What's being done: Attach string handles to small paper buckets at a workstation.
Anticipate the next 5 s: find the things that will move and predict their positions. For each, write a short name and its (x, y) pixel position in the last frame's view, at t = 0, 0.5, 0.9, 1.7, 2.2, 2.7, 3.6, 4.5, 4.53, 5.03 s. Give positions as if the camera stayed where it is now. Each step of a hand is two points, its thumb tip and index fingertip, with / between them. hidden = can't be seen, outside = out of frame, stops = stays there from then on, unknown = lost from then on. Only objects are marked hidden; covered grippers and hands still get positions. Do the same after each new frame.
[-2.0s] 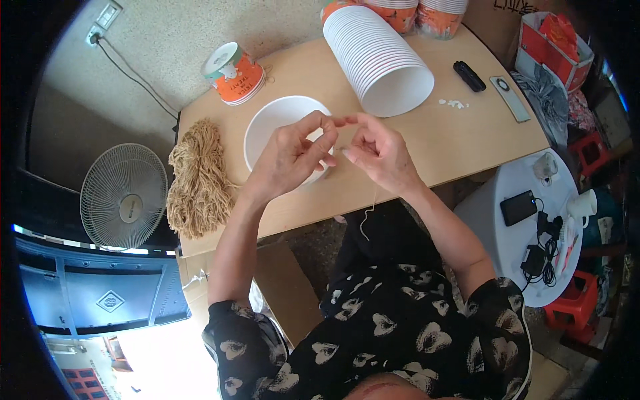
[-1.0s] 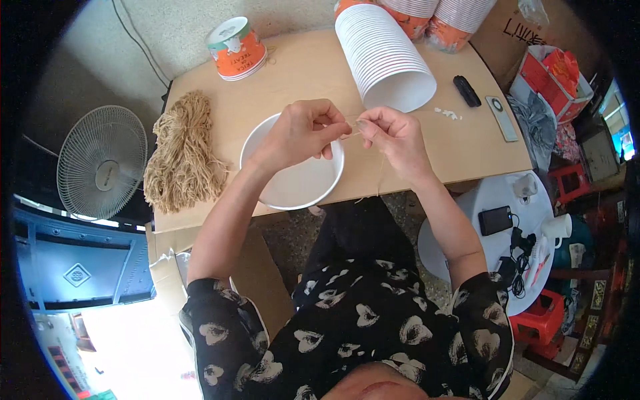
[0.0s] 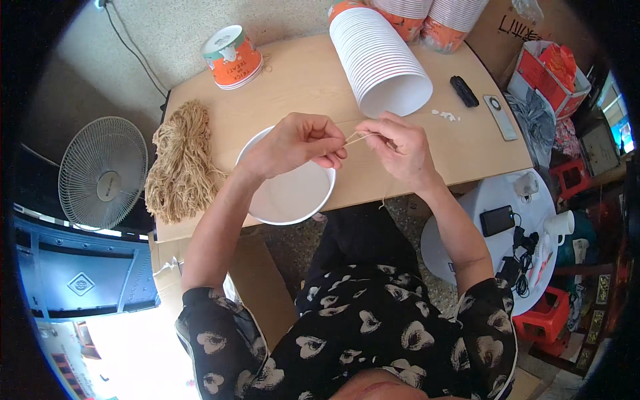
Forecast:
piece of twine: (355, 139) (347, 137) (343, 140) (341, 141) (346, 144) (342, 144) (345, 133) (339, 131) stops
left hand: (340, 144)/(341, 147) (336, 149)/(340, 142) (333, 144)/(337, 134) (329, 140)/(335, 132) (336, 143)/(341, 139) (333, 136)/(338, 134) (344, 150)/(346, 139) (329, 141)/(336, 141) stops
right hand: (366, 138)/(361, 128) (354, 131)/(350, 125) (349, 143)/(346, 138) (347, 143)/(344, 147) (346, 144)/(343, 146) (342, 145)/(338, 146) (355, 127)/(352, 126) (348, 129)/(346, 126) (348, 129)/(346, 126) (346, 125)/(342, 121)

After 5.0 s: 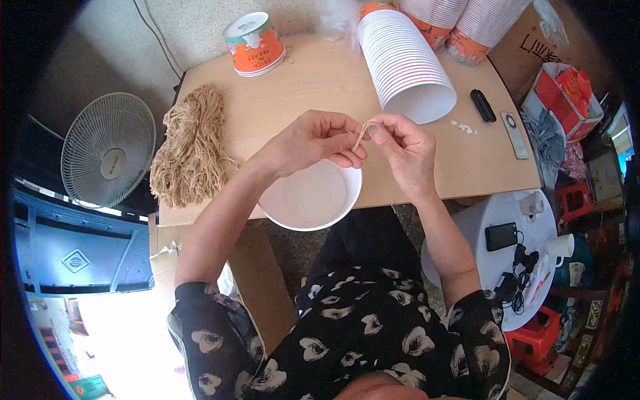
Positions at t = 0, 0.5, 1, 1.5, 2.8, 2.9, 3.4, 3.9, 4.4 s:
orange paper bucket with white inside: (309, 181) (307, 180) (305, 182) (307, 182) (279, 181) (278, 180) (286, 185) stops
piece of twine: (361, 134) (361, 133) (360, 132) (366, 136) (365, 156) (362, 155) (369, 146) (365, 148) (365, 150)
left hand: (359, 139)/(364, 139) (359, 131)/(359, 128) (354, 132)/(358, 133) (357, 139)/(360, 137) (336, 178)/(349, 164) (346, 172)/(358, 160) (355, 158)/(360, 152) (353, 151)/(355, 148) (353, 155)/(354, 159)
right hand: (373, 127)/(368, 123) (369, 131)/(365, 130) (364, 136)/(360, 135) (378, 146)/(375, 133) (386, 156)/(389, 151) (388, 156)/(391, 149) (383, 149)/(384, 146) (370, 162)/(369, 164) (379, 140)/(372, 131)

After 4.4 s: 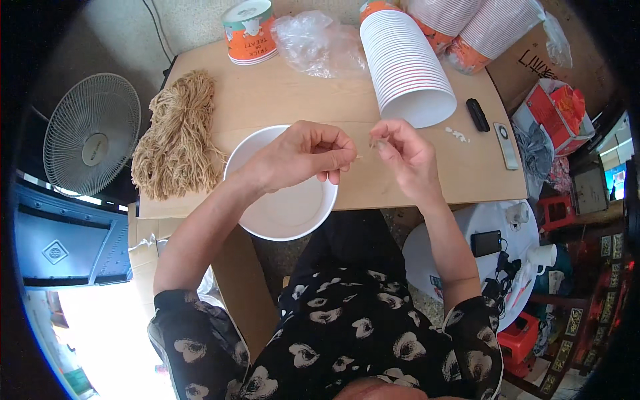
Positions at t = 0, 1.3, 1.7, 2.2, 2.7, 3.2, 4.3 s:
piece of twine: (364, 152) (368, 155) (360, 165) (359, 157) (356, 158) (351, 164) (351, 161)
left hand: (353, 157)/(352, 161) (353, 156)/(350, 167) (355, 154)/(352, 163) (350, 165)/(350, 166) (345, 159)/(347, 148) (348, 164)/(349, 161) (346, 163)/(348, 158)
right hand: (379, 143)/(372, 133) (360, 176)/(371, 137) (367, 174)/(370, 164) (368, 154)/(361, 157) (366, 151)/(359, 159) (354, 156)/(362, 164) (356, 168)/(363, 163)

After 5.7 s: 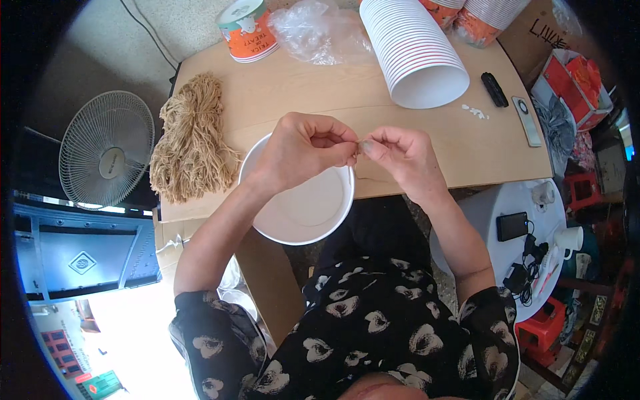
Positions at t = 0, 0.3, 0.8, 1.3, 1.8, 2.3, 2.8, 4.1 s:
piece of twine: (359, 148) (362, 148) (360, 144) (359, 150) (359, 154) (360, 161) (364, 154) (383, 151)
left hand: (353, 149)/(354, 147) (358, 151)/(354, 149) (354, 141)/(355, 143) (351, 137)/(356, 141) (352, 145)/(355, 146) (354, 152)/(356, 154) (353, 139)/(356, 146) (367, 165)/(369, 166)
right hand: (364, 146)/(361, 147) (369, 143)/(362, 149) (360, 151)/(359, 143) (362, 146)/(365, 145) (363, 150)/(364, 146) (362, 158)/(364, 154) (374, 146)/(370, 145) (401, 143)/(398, 142)

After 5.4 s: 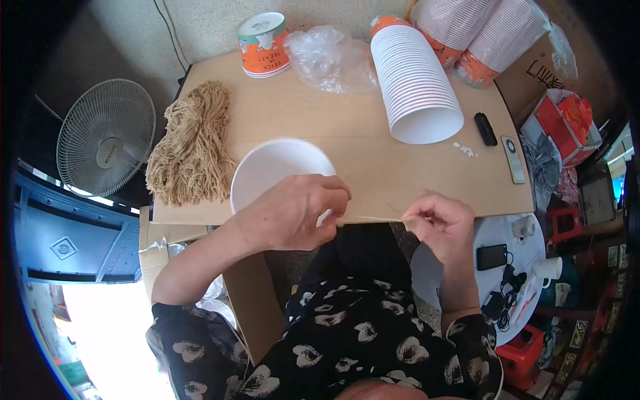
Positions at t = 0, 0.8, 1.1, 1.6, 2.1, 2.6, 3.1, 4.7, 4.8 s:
orange paper bucket with white inside: (283, 186) (322, 148) (289, 150) (296, 142) (296, 142) (296, 142) (296, 146) (337, 135) (337, 135)
piece of twine: (372, 219) (358, 215) (354, 212) (308, 177) (303, 186) (295, 187) (292, 191) (317, 139) (317, 139)
left hand: (323, 217)/(334, 215) (275, 132)/(274, 111) (286, 109)/(295, 100) (353, 238)/(356, 204) (341, 235)/(342, 226) (324, 237)/(325, 231) (302, 240)/(300, 236) (322, 181)/(319, 180) (321, 182)/(318, 181)
right hand: (407, 220)/(408, 218) (411, 247)/(411, 243) (402, 257)/(401, 252) (363, 223)/(360, 224) (355, 223)/(358, 226) (339, 222)/(351, 233) (340, 222)/(332, 210) (337, 165)/(333, 159) (336, 166)/(330, 159)

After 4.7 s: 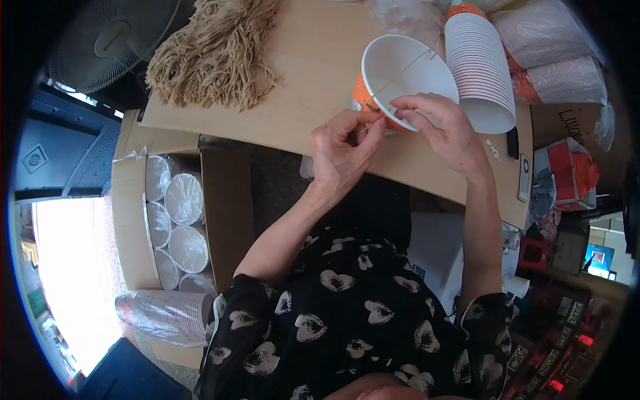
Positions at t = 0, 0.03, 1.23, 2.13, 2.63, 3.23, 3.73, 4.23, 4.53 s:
orange paper bucket with white inside: (405, 85) (404, 85) (410, 85) (418, 117) (408, 107) (417, 84) (411, 110) (404, 102) (403, 101)
piece of twine: (393, 80) (392, 80) (413, 77) (439, 203) (410, 156) (442, 89) (429, 94) (429, 89) (432, 88)
left hand: (381, 124)/(376, 122) (380, 125)/(375, 123) (416, 61)/(421, 67) (443, 138)/(454, 140) (441, 128)/(445, 119) (426, 96)/(428, 89) (423, 90)/(423, 78) (421, 90)/(420, 92) (417, 86)/(415, 87)
right hand: (409, 115)/(404, 106) (407, 115)/(400, 105) (409, 114)/(413, 110) (447, 241)/(458, 225) (473, 128)/(470, 117) (440, 113)/(448, 110) (447, 89)/(442, 86) (450, 86)/(443, 83) (454, 87)/(446, 83)

